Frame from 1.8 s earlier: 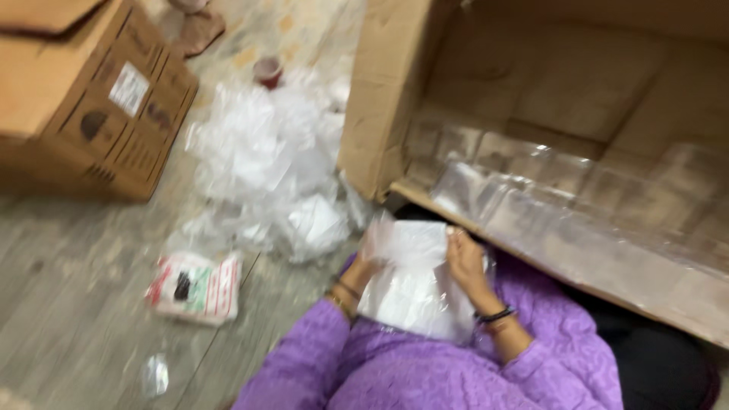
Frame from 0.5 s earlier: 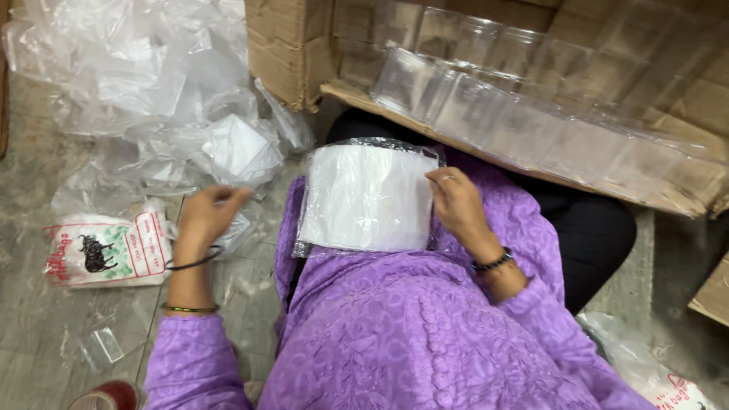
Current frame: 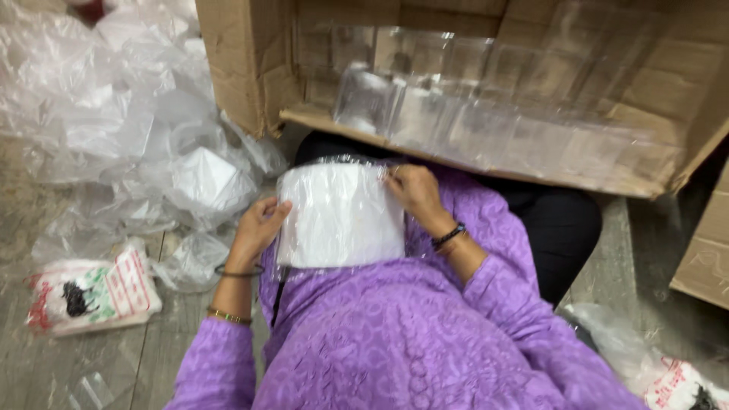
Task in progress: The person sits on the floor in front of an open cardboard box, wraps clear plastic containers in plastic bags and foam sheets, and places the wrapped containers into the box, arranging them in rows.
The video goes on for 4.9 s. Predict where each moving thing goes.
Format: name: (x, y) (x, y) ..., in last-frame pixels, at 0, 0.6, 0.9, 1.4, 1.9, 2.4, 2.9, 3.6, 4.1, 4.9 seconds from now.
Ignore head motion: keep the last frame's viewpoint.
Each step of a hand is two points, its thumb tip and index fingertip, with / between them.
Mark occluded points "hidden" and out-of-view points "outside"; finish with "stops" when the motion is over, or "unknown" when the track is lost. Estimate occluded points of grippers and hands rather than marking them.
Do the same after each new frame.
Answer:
packet of white plastic bags: (339, 214) (326, 214) (332, 213) (337, 218) (324, 221) (327, 247) stops
bunch of thin plastic bags: hidden hidden (384, 196) (383, 200) (427, 180) (334, 135) (327, 189) (352, 197) (336, 201) (348, 179)
left hand: (288, 204)/(280, 200) (390, 242)/(353, 177) (385, 238)/(339, 177) (383, 239)/(332, 180) (400, 273)/(386, 199) (319, 160)/(339, 137) (362, 247)/(371, 204) (302, 172)/(314, 166) (283, 139)/(299, 135) (288, 76)/(298, 95)
right hand: (384, 179)/(390, 177) (382, 188)/(387, 179) (405, 174)/(412, 179) (415, 188)/(413, 184) (508, 179)/(509, 174) (403, 187)/(419, 142) (375, 198)/(367, 194) (377, 221)/(376, 202) (395, 244)/(372, 241) (388, 202)/(385, 218)

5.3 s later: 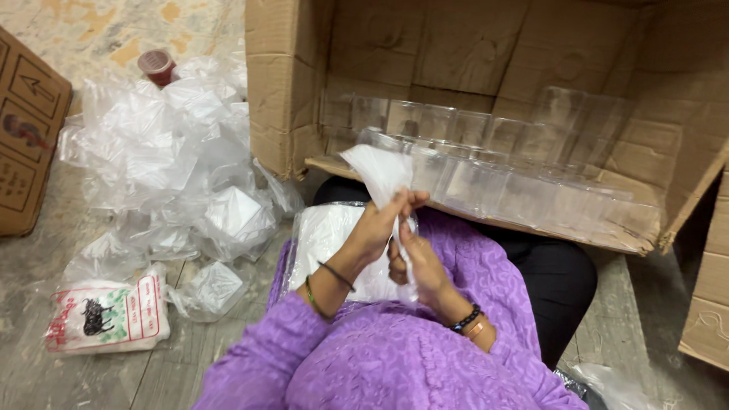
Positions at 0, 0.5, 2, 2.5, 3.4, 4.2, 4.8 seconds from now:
bunch of thin plastic bags: (387, 188) (398, 220) (378, 240) (374, 246) (382, 256) (334, 217) (310, 284)
left hand: (403, 193)/(415, 206) (258, 124)/(287, 124) (360, 199)/(362, 197) (373, 202)/(372, 203) (396, 210)/(393, 210) (348, 176)/(346, 181) (336, 271)/(350, 276)
right hand: (410, 225)/(398, 253) (422, 248)/(418, 275) (388, 214)/(381, 208) (403, 204)/(402, 201) (422, 208)/(413, 213) (447, 216)/(449, 218) (473, 267)/(464, 262)

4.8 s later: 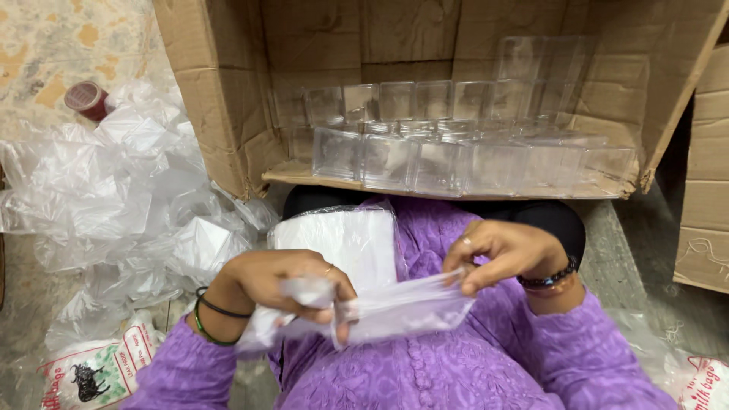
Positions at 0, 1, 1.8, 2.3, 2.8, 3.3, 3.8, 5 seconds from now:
bunch of thin plastic bags: (290, 313) (320, 286) (197, 248) (310, 241) (334, 238) (360, 245) (374, 246) (391, 208)
clear plastic container: hidden (332, 232) (169, 197) hidden hidden hidden hidden hidden
clear plastic container: hidden hidden hidden hidden hidden hidden (387, 159) (424, 156)
left hand: (314, 293)/(331, 293) (297, 222)/(305, 220) (192, 203)/(193, 219) (300, 206)/(299, 198) (334, 200)/(329, 200) (366, 206)/(361, 218) (373, 204)/(376, 209) (415, 142)/(413, 136)
right hand: (455, 256)/(446, 252) (359, 210)/(352, 211) (332, 219)/(335, 215) (334, 208)/(333, 198) (356, 204)/(351, 201) (396, 197)/(395, 197) (403, 202)/(401, 205) (454, 154)/(454, 147)

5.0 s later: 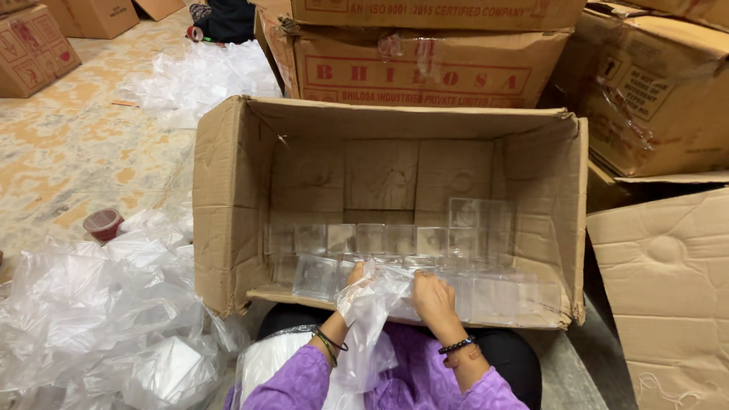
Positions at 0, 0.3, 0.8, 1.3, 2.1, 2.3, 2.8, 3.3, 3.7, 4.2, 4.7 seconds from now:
bunch of thin plastic bags: (362, 336) (359, 348) (340, 372) (280, 398) (180, 388) (168, 370) (329, 357) (360, 367) (366, 368) (371, 372) (392, 336)
clear plastic container: (393, 285) (394, 286) (368, 299) (303, 353) (174, 299) (167, 305) hidden hidden hidden hidden hidden
left hand: (385, 273)/(383, 267) (388, 274)/(381, 262) (342, 290)/(348, 305) (273, 341)/(283, 339) (172, 305)/(159, 301) (167, 306)/(131, 333) (331, 310)/(329, 303) (369, 316)/(371, 323) (375, 323)/(374, 337) (370, 321)/(377, 334) (409, 277)/(411, 271)
right hand: (419, 285)/(420, 278) (425, 288)/(427, 282) (396, 293)/(395, 296) (330, 326)/(331, 341) (319, 339)/(327, 344) (337, 339)/(343, 342) (349, 309)/(345, 307) (380, 319)/(378, 326) (389, 323)/(388, 333) (392, 318)/(391, 327) (457, 286)/(464, 274)

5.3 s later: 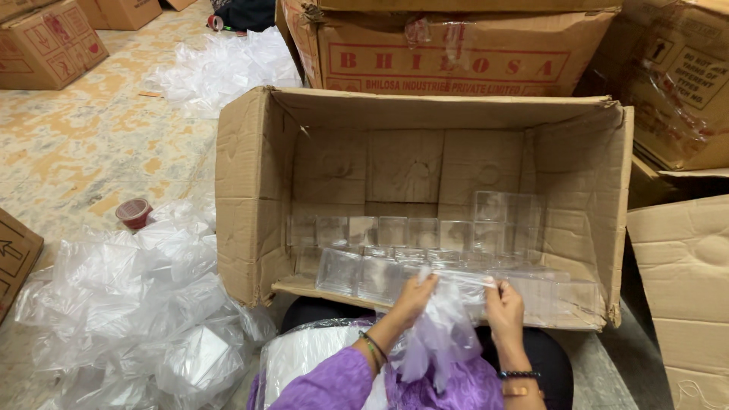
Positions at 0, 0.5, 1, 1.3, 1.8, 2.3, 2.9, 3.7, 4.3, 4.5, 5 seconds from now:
bunch of thin plastic bags: (431, 336) (378, 377) (206, 359) (197, 341) (346, 343) (377, 352) (402, 360) (430, 360) (467, 361) (445, 369) (237, 403)
clear plastic container: (461, 290) (418, 321) (196, 272) (178, 266) hidden hidden hidden hidden hidden hidden hidden
clear plastic container: hidden hidden hidden hidden (477, 290) (477, 290) (477, 290) (477, 290) (514, 294) (506, 325) (265, 310)
left hand: (437, 273)/(439, 279) (402, 305)/(411, 314) (190, 287)/(190, 288) (196, 276)/(175, 281) (348, 287)/(344, 280) (379, 305)/(375, 317) (403, 313)/(400, 300) (454, 299)/(465, 296) (487, 288)/(491, 295) (476, 306)/(483, 311) (223, 327)/(237, 316)
right hand: (486, 278)/(484, 285) (446, 295)/(436, 293) (404, 318)/(401, 321) (393, 317)/(392, 319) (374, 291)/(373, 282) (400, 302)/(399, 306) (433, 311)/(431, 309) (520, 325)/(520, 318) (537, 318)/(532, 327) (530, 317)/(527, 320) (509, 310)/(529, 302)

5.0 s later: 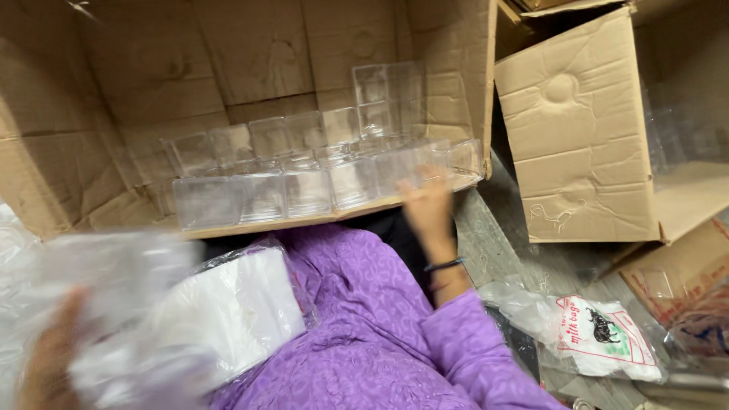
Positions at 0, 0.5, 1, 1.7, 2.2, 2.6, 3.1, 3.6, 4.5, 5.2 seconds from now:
bunch of thin plastic bags: (142, 370) (142, 408) (167, 359) (190, 317) (302, 272) (293, 288) (280, 298) (283, 318) (273, 323) (278, 327)
clear plastic container: (424, 165) (392, 173) (404, 166) (400, 179) hidden hidden hidden hidden hidden hidden
clear plastic container: (403, 82) (403, 82) (403, 82) (405, 79) (336, 210) (306, 222) (291, 237) (283, 255) (277, 257) (272, 259)
left hand: (79, 308)/(99, 287) (143, 352)/(117, 368) (162, 317)/(155, 313) (213, 272)/(210, 273) (325, 222)/(320, 181) (291, 225)/(290, 197) (285, 253)/(261, 201) (274, 260)/(267, 225) (268, 268)/(253, 221) (265, 256)/(268, 228)
right hand: (402, 187)/(418, 174) (371, 187)/(410, 156) (385, 148)/(416, 120) (407, 94)/(425, 48) (357, 199)/(347, 179) (320, 222)/(322, 180) (295, 266)/(295, 212) (295, 291)/(298, 243) (295, 291)/(294, 235) (289, 293)/(296, 245)

